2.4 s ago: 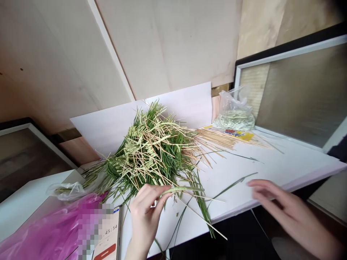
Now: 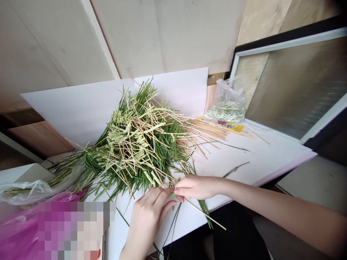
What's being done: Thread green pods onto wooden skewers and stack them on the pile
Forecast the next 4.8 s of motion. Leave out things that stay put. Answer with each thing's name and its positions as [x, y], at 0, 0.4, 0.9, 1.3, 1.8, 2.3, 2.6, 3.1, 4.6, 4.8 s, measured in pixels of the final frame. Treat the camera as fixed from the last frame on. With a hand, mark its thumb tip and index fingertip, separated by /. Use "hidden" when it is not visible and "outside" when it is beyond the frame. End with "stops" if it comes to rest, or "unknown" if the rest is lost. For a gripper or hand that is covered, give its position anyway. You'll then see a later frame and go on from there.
long green bean pod: [175, 192] [177, 196] [176, 193] [187, 198] [191, 169] [173, 191] [170, 192] [170, 197] [242, 196] hidden
left hand: [175, 200]/[173, 193] [177, 197]/[176, 204] [175, 193]/[173, 209] [186, 193]/[183, 208] [165, 188]/[168, 198] [167, 192]/[167, 192] [168, 194]/[168, 196] [171, 201]/[172, 197] [231, 233]/[244, 258] unknown
right hand: [174, 193]/[183, 202] [176, 195]/[185, 206] [176, 195]/[184, 195] [185, 195]/[186, 193] [195, 166]/[194, 170] [173, 195]/[159, 179] [171, 200]/[165, 191] [172, 194]/[178, 206] [232, 231]/[230, 225] unknown

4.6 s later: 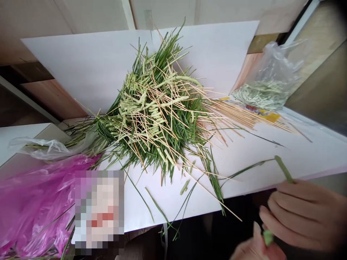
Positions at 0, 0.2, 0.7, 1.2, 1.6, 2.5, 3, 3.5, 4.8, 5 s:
long green bean pod: [278, 195] hidden hidden hidden [202, 196] [215, 219] [235, 219] [256, 219] [217, 232] [223, 241]

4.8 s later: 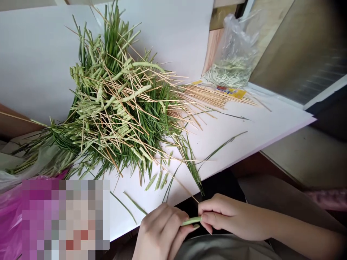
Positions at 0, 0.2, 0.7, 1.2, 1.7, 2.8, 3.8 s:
long green bean pod: [192, 220] [198, 226] [210, 251] [230, 213] [205, 228] [208, 238] [157, 188]
left hand: [191, 224]/[191, 223] [194, 227]/[193, 227] [212, 251]/outside [143, 201]/[142, 208] [178, 207]/[174, 192] [209, 227]/[205, 257] unknown
right hand: [199, 218]/[213, 235] [199, 223]/[218, 240] [212, 248]/outside [229, 212]/[234, 221] [205, 223]/[193, 212] [210, 237]/[214, 248] [153, 185]/[151, 187]

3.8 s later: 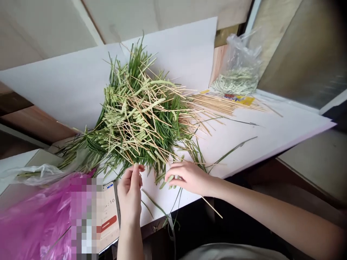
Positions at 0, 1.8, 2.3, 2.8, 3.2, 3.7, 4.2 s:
right hand: [168, 182]/[166, 183] [228, 117]/[234, 118] [259, 138]/[263, 147] [228, 104]/[226, 109] [231, 116]/[224, 122] [217, 115]/[219, 113] [220, 116]/[222, 113]

